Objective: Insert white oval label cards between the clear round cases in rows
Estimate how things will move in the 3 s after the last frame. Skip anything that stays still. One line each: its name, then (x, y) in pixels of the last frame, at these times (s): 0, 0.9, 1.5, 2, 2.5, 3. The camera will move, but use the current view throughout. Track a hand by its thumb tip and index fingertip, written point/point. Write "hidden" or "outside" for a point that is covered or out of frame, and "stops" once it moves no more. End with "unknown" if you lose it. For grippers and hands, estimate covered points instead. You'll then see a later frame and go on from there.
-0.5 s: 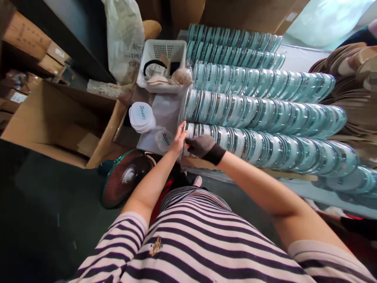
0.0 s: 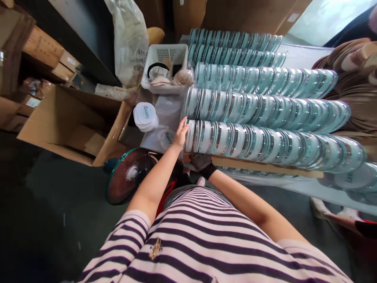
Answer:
row of clear round cases: (265, 145) (258, 144) (264, 147) (258, 145) (242, 146) (251, 147)
left hand: (187, 125)/(186, 118) (203, 138)/(203, 129) (204, 137)/(206, 128) (216, 143)/(218, 131) stops
right hand: (190, 161)/(190, 161) (205, 132)/(205, 131) (216, 145)/(215, 142) (220, 126)/(222, 126) unknown

